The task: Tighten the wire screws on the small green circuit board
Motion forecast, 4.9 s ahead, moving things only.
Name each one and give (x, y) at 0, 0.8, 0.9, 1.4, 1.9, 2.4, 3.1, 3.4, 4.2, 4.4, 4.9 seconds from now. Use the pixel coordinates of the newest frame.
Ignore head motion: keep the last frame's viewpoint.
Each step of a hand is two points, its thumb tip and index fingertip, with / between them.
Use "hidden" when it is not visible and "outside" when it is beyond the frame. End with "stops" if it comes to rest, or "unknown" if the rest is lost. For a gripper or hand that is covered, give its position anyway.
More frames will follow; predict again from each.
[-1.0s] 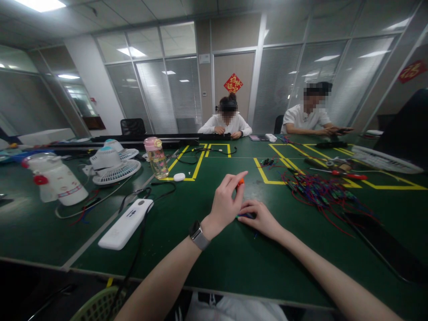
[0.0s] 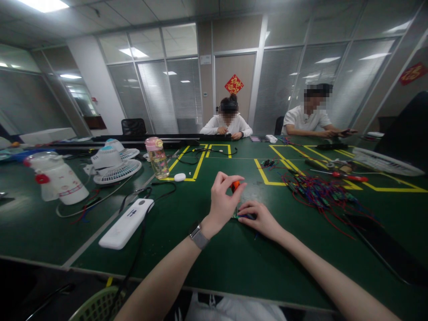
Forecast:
left hand: (244, 183)/(244, 179) (244, 184)/(244, 179) (239, 182)/(245, 174) (241, 182)/(243, 177) (241, 182)/(246, 172) (236, 181)/(243, 168) (244, 183)/(243, 176) (237, 181)/(244, 169) stops

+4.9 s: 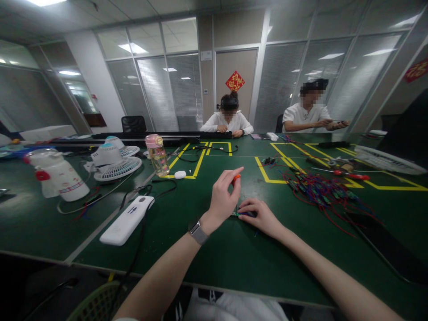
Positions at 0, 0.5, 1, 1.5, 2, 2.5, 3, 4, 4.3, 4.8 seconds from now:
left hand: (238, 179)/(245, 170) (242, 180)/(245, 171) (244, 181)/(242, 173) (238, 179)/(239, 169) (232, 176)/(237, 165) (234, 178)/(241, 166) (238, 176)/(242, 171) (240, 181)/(246, 167) (239, 180)/(242, 167) (243, 180)/(244, 171)

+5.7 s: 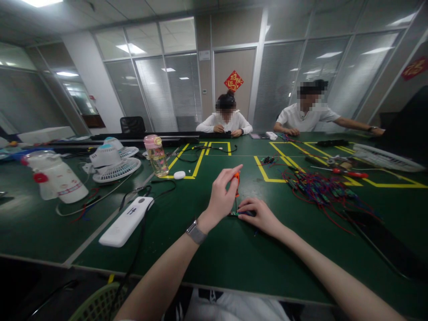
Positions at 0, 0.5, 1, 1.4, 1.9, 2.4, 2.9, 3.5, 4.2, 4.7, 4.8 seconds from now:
left hand: (237, 178)/(245, 167) (239, 179)/(245, 167) (241, 180)/(243, 170) (242, 180)/(244, 171) (242, 180)/(244, 175) (242, 180)/(244, 174) (238, 178)/(242, 177) (238, 178)/(243, 167) stops

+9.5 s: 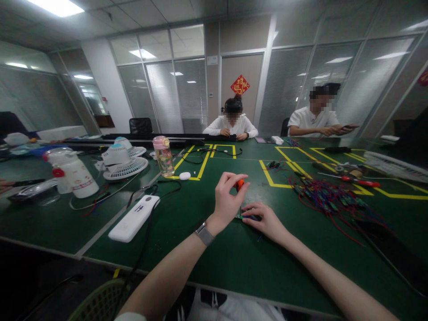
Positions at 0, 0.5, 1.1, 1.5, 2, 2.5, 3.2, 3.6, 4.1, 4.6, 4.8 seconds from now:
left hand: (246, 183)/(248, 177) (242, 180)/(249, 172) (246, 182)/(248, 175) (245, 181)/(250, 174) (241, 180)/(250, 170) (245, 181)/(248, 175) (240, 181)/(246, 169) (233, 177)/(239, 166) (244, 181)/(248, 174) (241, 179)/(246, 172) (241, 180)/(247, 170)

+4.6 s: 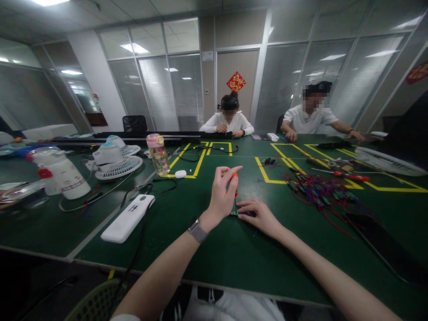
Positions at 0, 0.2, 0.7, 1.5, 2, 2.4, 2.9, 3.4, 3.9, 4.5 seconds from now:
left hand: (236, 177)/(241, 169) (236, 177)/(242, 167) (238, 177)/(242, 169) (236, 178)/(244, 168) (235, 178)/(243, 166) (242, 181)/(247, 170) stops

